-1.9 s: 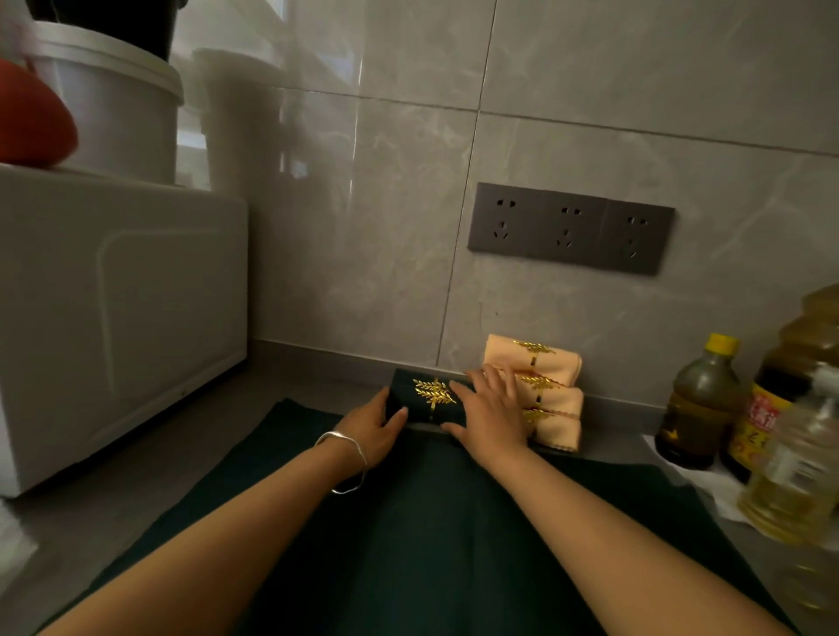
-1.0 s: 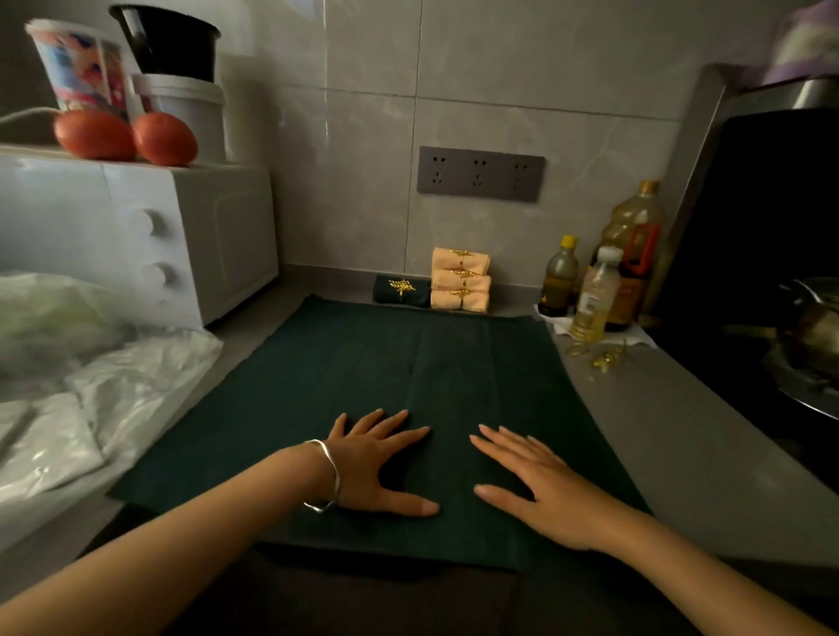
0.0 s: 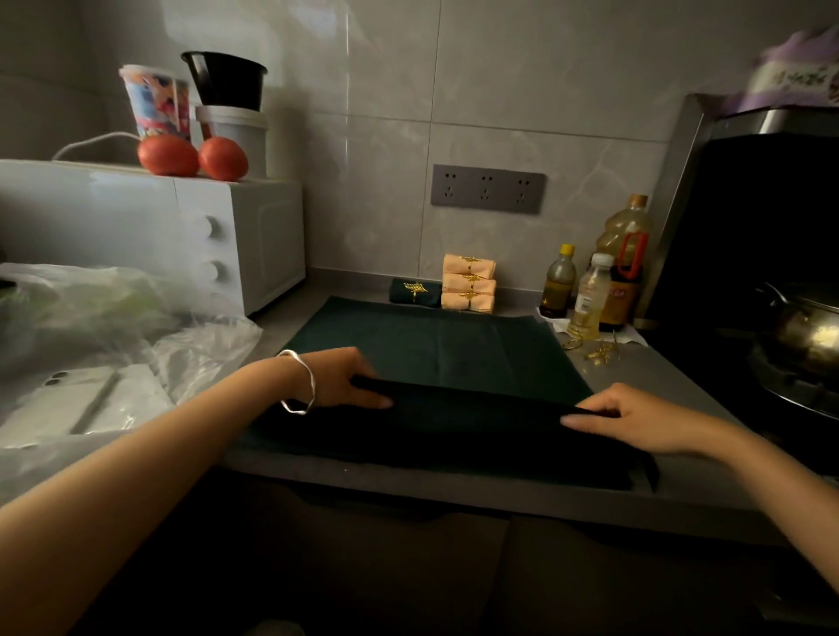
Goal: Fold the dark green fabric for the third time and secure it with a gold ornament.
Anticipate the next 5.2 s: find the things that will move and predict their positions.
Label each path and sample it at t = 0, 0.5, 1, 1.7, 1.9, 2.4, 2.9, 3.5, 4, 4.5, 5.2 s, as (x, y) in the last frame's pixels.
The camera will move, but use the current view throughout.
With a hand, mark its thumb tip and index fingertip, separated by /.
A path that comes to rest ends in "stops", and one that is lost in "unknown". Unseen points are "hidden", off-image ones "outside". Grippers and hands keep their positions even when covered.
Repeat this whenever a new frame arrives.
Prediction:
dark green cloth napkin: (446, 393) (443, 403) (444, 408) (449, 410) (452, 408) (428, 393) (433, 386) (437, 379) (434, 373) (450, 404) (441, 404)
left hand: (389, 403)/(382, 412) (383, 337)/(376, 340) (386, 326)/(386, 327) (401, 323)/(396, 301) (430, 338)/(423, 318) (426, 378)/(419, 356) (388, 378)/(371, 351) (367, 360)/(347, 341) (389, 389)/(407, 367) (387, 374)/(381, 386) (388, 353)/(387, 343)
right hand: (557, 420)/(561, 443) (530, 342)/(528, 347) (500, 346)/(502, 344) (497, 334)/(501, 320) (471, 340)/(470, 328) (434, 374)/(435, 357) (512, 383)/(520, 365) (527, 378)/(537, 362) (508, 399)/(487, 379) (518, 389)/(512, 400) (497, 369)/(498, 370)

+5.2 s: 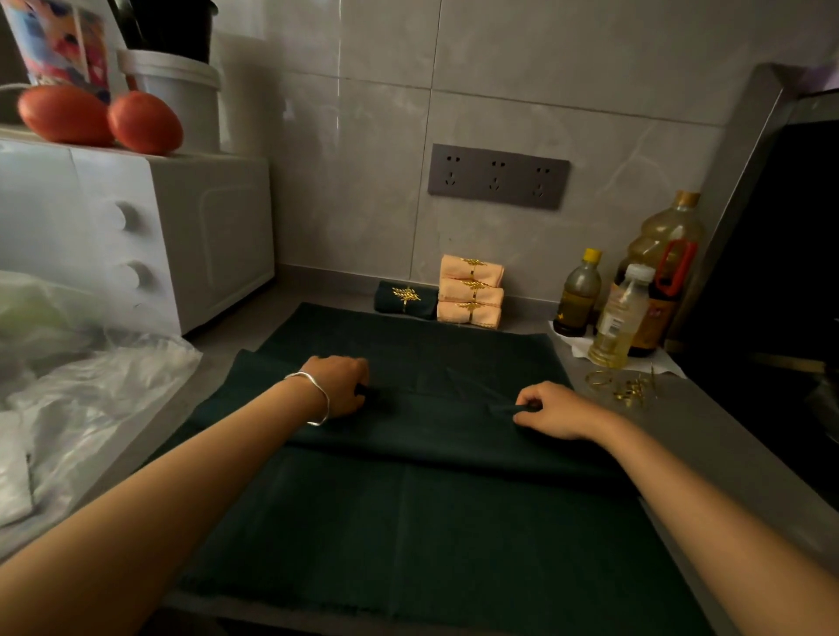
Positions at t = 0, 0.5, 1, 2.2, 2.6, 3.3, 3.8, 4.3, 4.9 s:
dark green cloth napkin: (433, 422) (448, 429) (443, 428) (433, 424) (406, 426) (410, 425) (413, 420) (411, 454) (476, 499)
left hand: (366, 391)/(366, 375) (431, 415)/(428, 384) (443, 425)/(427, 385) (434, 417)/(426, 384) (356, 402)/(347, 371) (379, 398)/(379, 377) (382, 393)/(373, 384) (382, 432)/(365, 427) (445, 471)/(428, 461)
right hand: (507, 416)/(509, 418) (490, 408)/(487, 386) (464, 422)/(474, 394) (443, 418)/(448, 390) (442, 417)/(447, 390) (440, 413)/(443, 394) (389, 452)/(378, 427) (457, 464)/(442, 457) (539, 540)/(499, 507)

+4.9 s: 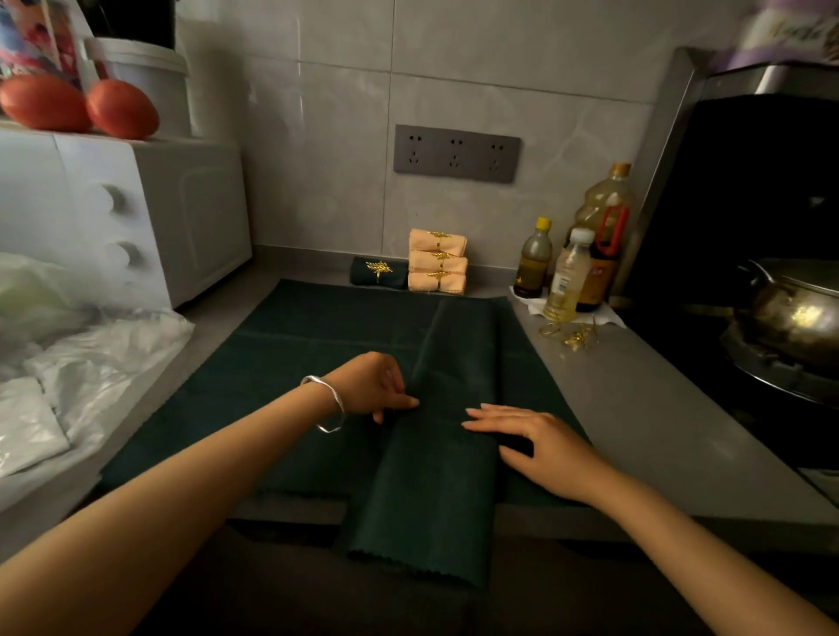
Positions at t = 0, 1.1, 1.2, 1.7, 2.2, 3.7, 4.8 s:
dark green cloth napkin: (443, 420) (461, 317) (462, 340) (471, 365) (469, 367) (473, 398) (470, 368)
left hand: (417, 402)/(403, 395) (406, 318)/(415, 359) (421, 337)/(418, 366) (439, 374)/(426, 386) (437, 380)/(425, 393) (454, 463)/(482, 411) (445, 372)/(430, 389)
right hand: (494, 446)/(460, 421) (492, 289)/(485, 295) (492, 313)/(488, 322) (493, 345)/(495, 346) (481, 329)/(495, 333) (510, 460)/(484, 407) (500, 375)/(507, 374)

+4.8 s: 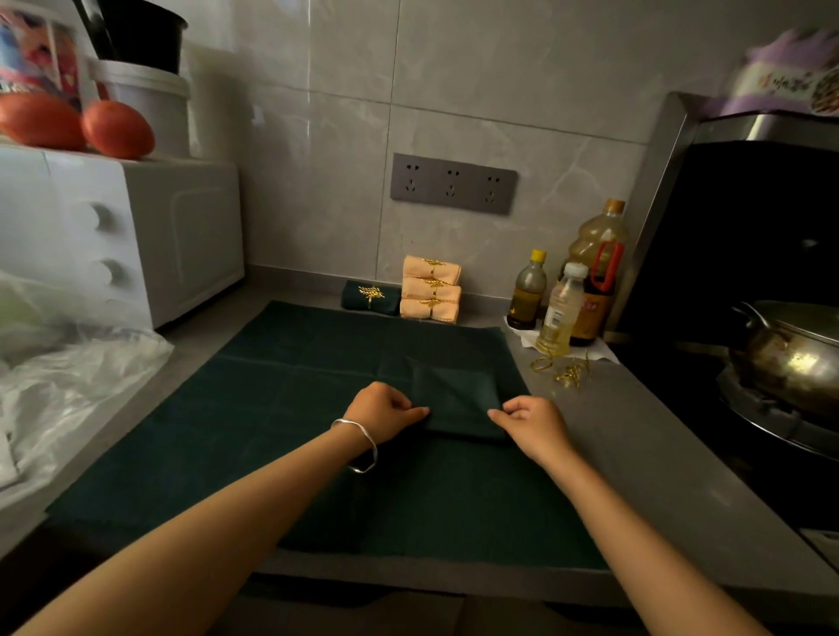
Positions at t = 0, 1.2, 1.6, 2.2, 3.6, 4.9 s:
dark green cloth napkin: (456, 404) (456, 410) (456, 414) (454, 449) (462, 434) (463, 425)
left hand: (429, 407)/(413, 426) (458, 438)/(452, 385) (441, 425)/(456, 390) (452, 439)/(451, 402) (421, 439)/(406, 444) (446, 405)/(454, 391)
right hand: (486, 412)/(495, 411) (464, 405)/(468, 381) (465, 399)/(468, 383) (461, 442)/(463, 408) (499, 445)/(504, 439) (481, 419)/(473, 406)

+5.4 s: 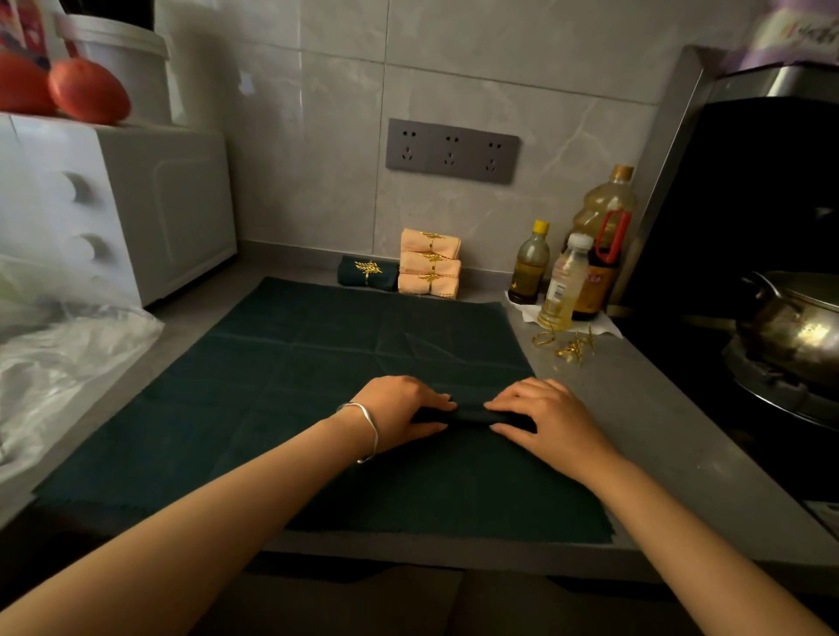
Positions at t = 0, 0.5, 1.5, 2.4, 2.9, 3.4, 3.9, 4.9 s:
dark green cloth napkin: (468, 410) (460, 393) (472, 386) (491, 355) (501, 345) (469, 344) stops
gold leaf napkin ring: (572, 351) (572, 351) (572, 351) (579, 345) (571, 350) (499, 332) (485, 334) (482, 343)
left hand: (445, 418)/(462, 393) (421, 405)/(424, 392) (451, 394)/(472, 370) (495, 363)/(486, 340) (504, 355)/(497, 337) (473, 358)/(473, 339) (474, 359)/(474, 334) (486, 364)/(485, 335)
right hand: (490, 422)/(479, 398) (490, 413)/(485, 402) (486, 377)/(486, 372) (559, 346)/(584, 336) (547, 352)/(566, 343) (490, 354)/(494, 327) (493, 353)/(489, 329) (492, 361)/(491, 338)

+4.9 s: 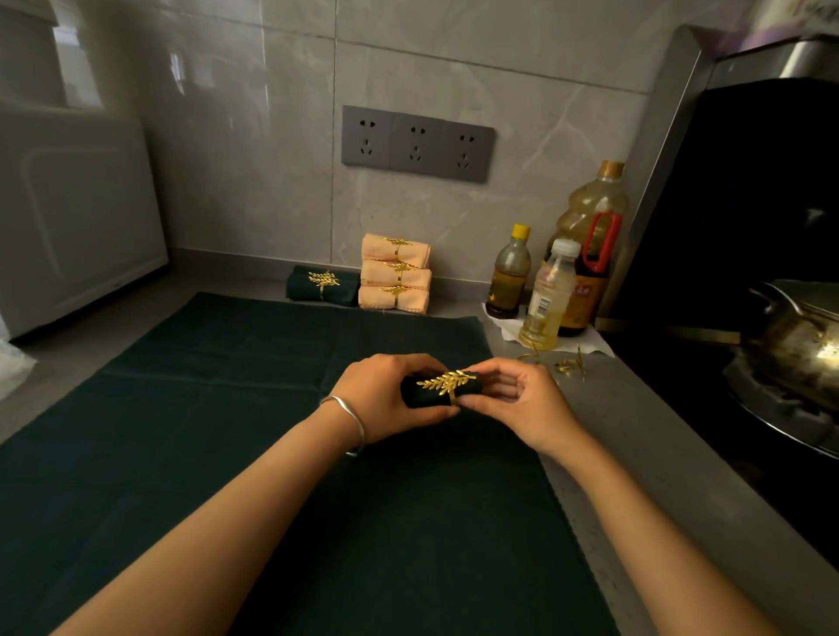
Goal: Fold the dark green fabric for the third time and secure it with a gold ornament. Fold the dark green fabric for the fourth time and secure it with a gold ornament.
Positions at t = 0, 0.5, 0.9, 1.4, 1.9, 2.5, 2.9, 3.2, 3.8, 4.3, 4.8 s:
dark green cloth napkin: (433, 391) (441, 386) (439, 403) (432, 404) (434, 404) (366, 291) (316, 243) (316, 258) stops
gold leaf napkin ring: (447, 384) (426, 380) (433, 401) (434, 402) (441, 401) (373, 283) (321, 239) (322, 253) stops
left hand: (455, 408)/(454, 367) (429, 404)/(431, 359) (422, 422)/(427, 382) (420, 421)/(426, 385) (420, 420)/(425, 384) (301, 339)/(292, 321) (311, 341)/(304, 314) (311, 339)/(305, 314) (316, 354)/(308, 328) (301, 600)/(317, 469) outside/(299, 565)
right hand: (463, 402)/(461, 372) (481, 403)/(483, 374) (441, 422)/(438, 370) (430, 425)/(428, 386) (437, 425)/(432, 388) (369, 308)/(373, 276) (321, 248)/(328, 231) (323, 261)/(330, 245) (348, 328)/(357, 306) (358, 585)/(365, 480) outside/(384, 593)

